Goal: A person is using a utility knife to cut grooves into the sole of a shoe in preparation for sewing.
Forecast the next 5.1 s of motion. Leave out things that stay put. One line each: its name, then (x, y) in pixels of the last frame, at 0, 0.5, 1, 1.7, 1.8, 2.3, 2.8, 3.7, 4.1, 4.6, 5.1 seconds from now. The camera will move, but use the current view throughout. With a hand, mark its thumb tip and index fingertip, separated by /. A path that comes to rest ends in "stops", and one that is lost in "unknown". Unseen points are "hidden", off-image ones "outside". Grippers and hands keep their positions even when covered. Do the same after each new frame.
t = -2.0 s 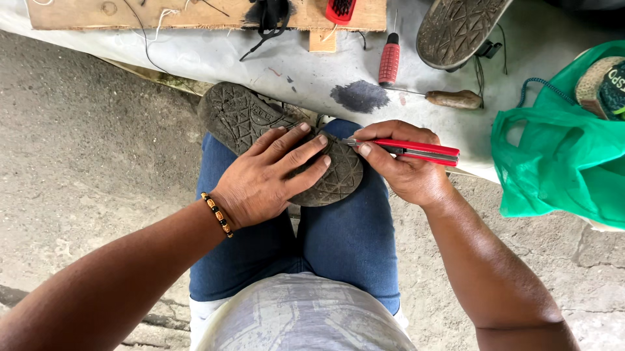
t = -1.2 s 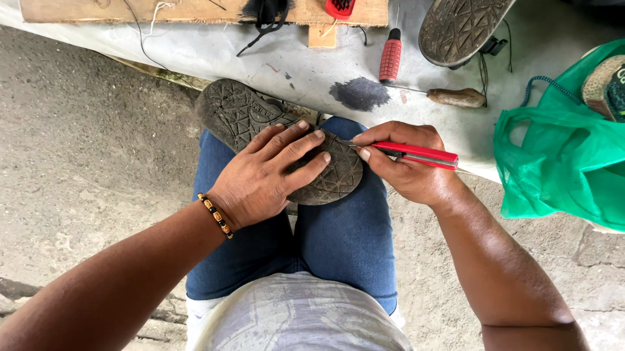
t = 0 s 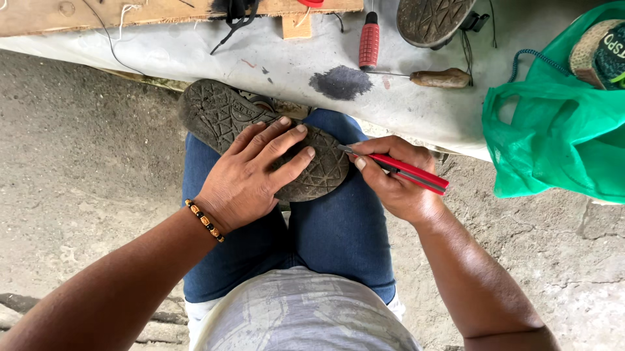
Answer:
dark shoe with patterned sole: (265, 139) (264, 139) (261, 140) (262, 140) (261, 141) (264, 128) (208, 174) (200, 177) (202, 176) (200, 178) (212, 170)
red utility knife: (399, 170) (399, 190) (391, 203) (437, 193) (436, 193) (468, 194) (280, 165) (246, 215) (252, 221) (248, 218) (241, 201)
left hand: (279, 179)/(314, 151) (276, 189)/(313, 150) (272, 195)/(311, 151) (311, 184)/(309, 146) (307, 169)/(319, 131) (293, 118)/(239, 89) (127, 176)/(179, 156) (147, 195)/(183, 191) (150, 193)/(185, 192) (145, 190)/(185, 190) (141, 160)/(185, 156)
right hand: (360, 156)/(358, 145) (364, 165)/(363, 157) (363, 176)/(361, 170) (400, 171)/(398, 161) (399, 174)/(398, 164) (416, 171)/(407, 150) (231, 161)/(229, 140) (175, 196)/(174, 189) (181, 203)/(180, 197) (182, 205)/(180, 199) (170, 191)/(173, 179)

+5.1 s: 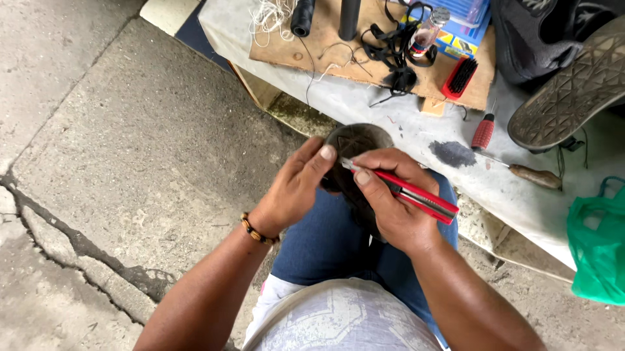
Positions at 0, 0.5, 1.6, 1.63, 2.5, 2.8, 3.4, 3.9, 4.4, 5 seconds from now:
dark shoe with patterned sole: (361, 174) (365, 200) stops
red utility knife: (405, 191) (409, 196) (400, 202) (401, 202) (403, 213) (405, 217) (409, 205) (401, 209) (409, 211) (413, 207)
left hand: (328, 149)/(341, 159) (337, 147)/(346, 166) (333, 150)/(341, 170) (333, 149)/(342, 170) (333, 152)/(343, 172) (336, 150)/(346, 169) (332, 149)/(343, 169) (331, 150)/(341, 170) (328, 149)/(336, 170) (326, 159)/(342, 166)
right hand: (360, 169)/(363, 163) (371, 173)/(378, 167) (365, 176)/(367, 170) (366, 177)/(368, 170) (367, 188)/(368, 183) (365, 196)/(369, 192) (369, 185)/(374, 181) (361, 187)/(364, 180) (369, 193)/(371, 188) (377, 191)/(381, 183)

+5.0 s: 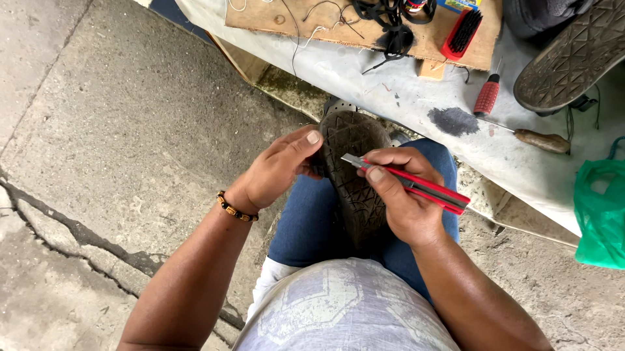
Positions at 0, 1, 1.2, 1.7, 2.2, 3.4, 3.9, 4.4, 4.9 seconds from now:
dark shoe with patterned sole: (357, 177) (355, 179) (357, 179) (370, 161) (372, 194) (369, 180) stops
red utility knife: (411, 183) (396, 195) (423, 178) (532, 187) (522, 218) (500, 192) (500, 192) (496, 202) (492, 215)
left hand: (317, 137)/(334, 142) (314, 137)/(327, 152) (315, 139)/(325, 152) (339, 92)/(341, 86) (425, 215)/(423, 154) (383, 233)/(420, 163) (382, 233)/(420, 163) (382, 232)/(418, 168) (380, 233)/(418, 169)
right hand: (372, 169)/(376, 159) (357, 177)/(356, 169) (384, 163)/(385, 155) (503, 164)/(486, 149) (472, 194)/(479, 181) (462, 173)/(464, 163) (460, 174)/(462, 164) (460, 181)/(462, 177) (459, 189)/(463, 185)

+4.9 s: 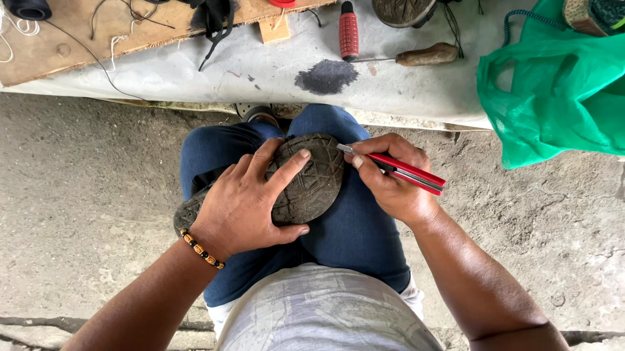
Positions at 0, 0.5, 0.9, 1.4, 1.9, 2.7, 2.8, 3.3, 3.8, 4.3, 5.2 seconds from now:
dark shoe with patterned sole: (264, 192) (273, 198) (277, 201) (278, 201) (281, 206) (281, 209) (281, 208) (253, 189) (197, 236) (236, 210) (245, 201)
red utility knife: (396, 169) (413, 157) (403, 163) (399, 166) (403, 184) (406, 194) (408, 188) (458, 184) (261, 219) (268, 191) (259, 241)
left hand: (303, 232)/(306, 153) (315, 235)/(307, 152) (322, 212)/(306, 156) (324, 212)/(308, 158) (327, 216)/(311, 163) (329, 217)/(311, 163) (327, 216)/(311, 162) (248, 131)/(222, 95) (103, 221)/(121, 200) (187, 227)/(227, 213) (205, 214)/(235, 219)
right hand: (355, 156)/(358, 148) (371, 147)/(369, 138) (362, 153)/(361, 143) (359, 155)/(359, 147) (362, 168)/(365, 160) (367, 176)/(366, 168) (366, 170)/(368, 163) (391, 160)/(396, 145) (209, 229)/(201, 213) (224, 199)/(219, 185) (212, 239)/(209, 229)

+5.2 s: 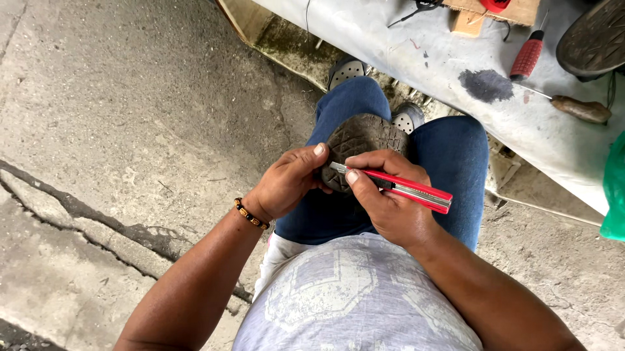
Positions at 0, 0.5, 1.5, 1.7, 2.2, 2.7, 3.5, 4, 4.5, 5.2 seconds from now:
dark shoe with patterned sole: (363, 154) (363, 153) (362, 154) (361, 153) (356, 151) (369, 159) (374, 163) stops
red utility knife: (396, 186) (396, 185) (396, 195) (395, 196) (409, 163) (415, 175) (405, 199) (403, 206) (402, 200) (397, 213)
left hand: (323, 149)/(340, 167) (325, 147)/(341, 167) (325, 148)/(335, 168) (325, 146)/(337, 164) (269, 111)/(282, 111) (332, 155)/(341, 173) (341, 159)/(329, 183) (343, 159)/(333, 187) (350, 148)/(332, 178) (349, 149)/(330, 181)
right hand: (353, 166)/(352, 156) (351, 165)/(351, 156) (351, 181)/(352, 173) (351, 184)/(351, 176) (370, 149)/(365, 142) (368, 166)/(368, 155) (365, 176)/(365, 167) (361, 183)/(361, 176) (363, 179)/(364, 170) (356, 188)/(356, 182)

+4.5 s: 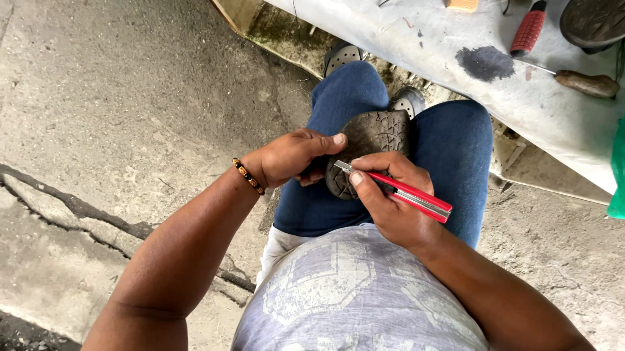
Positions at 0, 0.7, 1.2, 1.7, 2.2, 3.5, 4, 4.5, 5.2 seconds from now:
dark shoe with patterned sole: (369, 152) (368, 154) (368, 155) (367, 156) (367, 154) (367, 157) (367, 157) (361, 151) (420, 146)
red utility knife: (398, 189) (393, 203) (395, 209) (404, 200) (403, 191) (394, 210) (401, 203) (427, 171) (589, 146)
left hand: (344, 138)/(327, 170) (343, 138)/(325, 173) (344, 144)/(326, 175) (343, 141)/(330, 173) (338, 146)/(333, 173) (335, 149)/(328, 180) (334, 150)/(330, 179) (336, 172)/(330, 160) (477, 86)/(464, 61)
right hand: (357, 169)/(357, 160) (350, 179)/(350, 173) (352, 187)/(352, 182) (357, 187)/(357, 180) (360, 168)/(359, 160) (350, 188)/(351, 182) (354, 189)/(357, 182) (383, 156)/(379, 146) (522, 114)/(534, 95)

